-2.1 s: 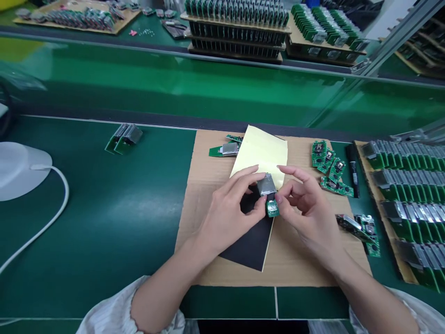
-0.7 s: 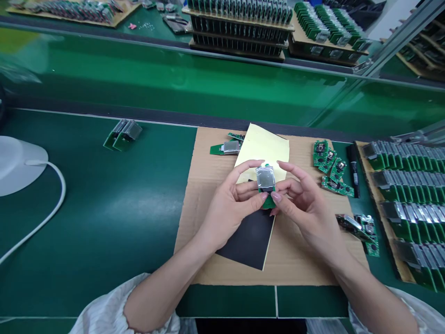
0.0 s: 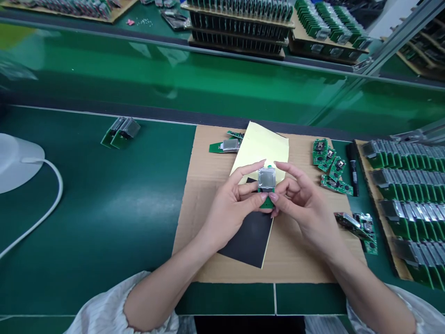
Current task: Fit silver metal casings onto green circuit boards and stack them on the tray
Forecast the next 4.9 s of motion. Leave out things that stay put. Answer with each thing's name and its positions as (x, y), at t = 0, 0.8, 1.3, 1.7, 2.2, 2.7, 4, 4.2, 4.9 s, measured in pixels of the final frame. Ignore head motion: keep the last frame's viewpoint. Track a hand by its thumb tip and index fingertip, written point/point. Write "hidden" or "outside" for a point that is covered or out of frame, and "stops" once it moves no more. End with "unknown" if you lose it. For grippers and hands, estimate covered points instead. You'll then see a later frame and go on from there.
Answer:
green circuit board with silver casing: (267, 186) (267, 186) (266, 186) (232, 175) (122, 134) (127, 130) (127, 127) (123, 127) (121, 126)
left hand: (274, 193)/(266, 162) (269, 191)/(266, 163) (274, 195)/(265, 163) (232, 172)/(228, 163) (133, 134)/(130, 129) (133, 126)/(116, 113) (135, 125)/(122, 116) (135, 123)/(124, 119) (246, 186)/(238, 165)
right hand: (271, 191)/(274, 164) (274, 190)/(273, 159) (275, 189)/(275, 161) (277, 190)/(280, 162) (270, 194)/(264, 176) (267, 195)/(260, 178) (262, 194)/(252, 183) (263, 192)/(251, 183) (287, 174)/(289, 162)

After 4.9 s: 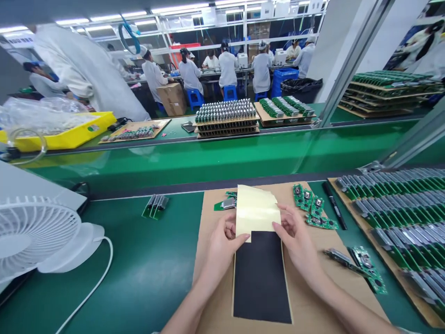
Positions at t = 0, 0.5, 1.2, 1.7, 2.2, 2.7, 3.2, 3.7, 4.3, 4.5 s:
green circuit board with silver casing: (343, 261) (343, 261) (343, 261) (343, 261) (347, 260) (249, 230) (251, 231) (251, 236) (254, 231) (253, 227)
small black adhesive strip: hidden hidden hidden (271, 231) (263, 218) (255, 207) (266, 222) (259, 200) (266, 208) (261, 231)
left hand: (248, 235)/(240, 217) (254, 231)/(258, 227) (259, 239)/(264, 241) (257, 236)/(250, 258) (248, 231)/(249, 221) (249, 228)/(256, 215) (257, 235)/(249, 211) (257, 234)/(251, 221) (253, 232)/(252, 212) (257, 239)/(248, 206)
right hand: (275, 220)/(277, 208) (263, 238)/(256, 231) (266, 232)/(263, 232) (279, 222)/(277, 227) (333, 250)/(336, 222) (260, 235)/(260, 213) (269, 221)/(270, 220) (260, 235)/(265, 206) (271, 221)/(273, 211) (266, 225)/(267, 228)

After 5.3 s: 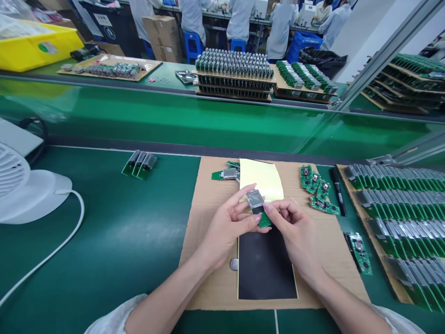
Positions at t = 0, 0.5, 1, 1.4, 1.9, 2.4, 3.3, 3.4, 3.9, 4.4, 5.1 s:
green circuit board with silver casing: (258, 206) (257, 206) (252, 205) (243, 205) (255, 206) (256, 208) (254, 209) (254, 209) (250, 208) (255, 209) (256, 212)
left hand: (268, 216)/(257, 184) (263, 210)/(257, 186) (259, 207)/(253, 186) (256, 205)/(248, 190) (260, 210)/(258, 182) (260, 211)/(260, 186) (262, 212)/(259, 188) (261, 211)/(259, 186) (261, 212)/(254, 189) (259, 212)/(256, 183) (254, 209)/(260, 194)
right hand: (266, 206)/(266, 212) (266, 207)/(264, 213) (268, 204)/(273, 205) (255, 214)/(256, 218) (262, 206)/(264, 218) (261, 207)/(265, 219) (259, 212)/(263, 218) (259, 211)/(263, 219) (259, 212)/(260, 219) (263, 208)/(268, 222) (264, 205)/(269, 224)

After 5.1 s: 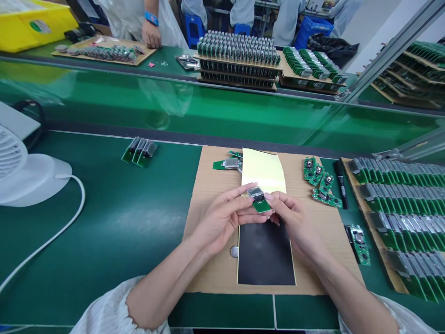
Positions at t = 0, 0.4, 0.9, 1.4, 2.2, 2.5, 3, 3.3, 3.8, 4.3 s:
green circuit board with silver casing: (258, 199) (254, 200) (152, 156) (145, 149) (149, 149) stops
yellow backing sheet with black adhesive strips: (265, 215) (265, 215) (265, 215) (265, 215) (264, 214) (261, 216) (254, 212) (255, 215) (255, 215) (251, 213)
left hand: (255, 198)/(262, 184) (255, 194)/(256, 180) (159, 156)/(159, 155) (151, 148)/(136, 136) (242, 187)/(232, 199) (257, 192)/(249, 194) (253, 191)/(245, 181) (254, 193)/(243, 180) (256, 192)/(254, 182) (260, 195)/(251, 178)
right hand: (265, 194)/(270, 213) (259, 200)/(261, 212) (262, 204)/(258, 197) (257, 204)/(252, 198) (290, 181)/(289, 178) (282, 183)/(279, 183) (259, 198)/(258, 197) (259, 197)/(261, 201) (262, 198)/(258, 190) (260, 199)/(259, 201)

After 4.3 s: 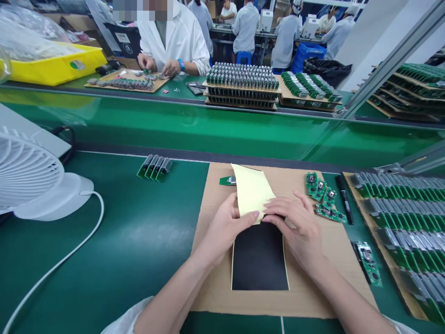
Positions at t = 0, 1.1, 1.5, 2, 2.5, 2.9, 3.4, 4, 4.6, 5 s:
green circuit board with silver casing: (331, 213) (331, 213) (331, 213) (328, 220) (325, 226) (258, 207) (263, 216) (265, 221) stops
small black adhesive strip: hidden (267, 220) (266, 221) (301, 172) (292, 186) (285, 197) (275, 211) (276, 183) (279, 182) (281, 182)
left hand: (265, 210)/(256, 193) (263, 209)/(254, 194) (262, 208)/(253, 194) (257, 206)/(249, 188) (266, 212)/(265, 205) (262, 204)/(257, 189) (275, 220)/(264, 197) (276, 221)/(268, 205) (274, 219)/(271, 195) (274, 219)/(272, 198)
right hand: (266, 214)/(265, 216) (265, 216)/(270, 219) (266, 217)/(267, 220) (304, 191)/(310, 182) (330, 220)/(336, 199) (276, 211)/(283, 190) (284, 209)/(282, 211) (273, 216)/(280, 190) (275, 216)/(282, 187) (275, 216)/(284, 186)

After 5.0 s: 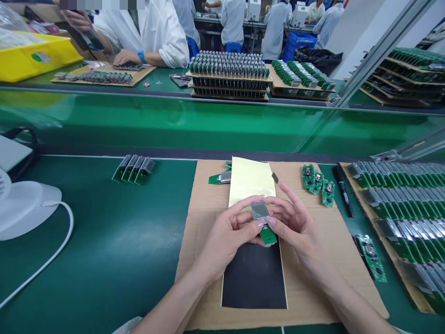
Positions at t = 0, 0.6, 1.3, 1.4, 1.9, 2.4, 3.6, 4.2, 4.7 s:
small black adhesive strip: (275, 178) (275, 179) (262, 220) (262, 220) (263, 221) (262, 220) hidden (265, 220) (265, 223)
left hand: (269, 221)/(267, 197) (268, 221)/(268, 204) (270, 227)/(259, 190) (270, 227)/(261, 191) (270, 228)/(261, 192) (270, 226)/(262, 194) (269, 223)/(261, 201) (267, 222)/(265, 189) (266, 224)/(268, 196)
right hand: (270, 216)/(279, 182) (271, 219)/(280, 181) (270, 216)/(273, 222) (270, 216)/(273, 222) (270, 217)/(273, 224) (269, 217)/(272, 225) (265, 221)/(263, 215) (269, 216)/(267, 209) (270, 219)/(268, 213)

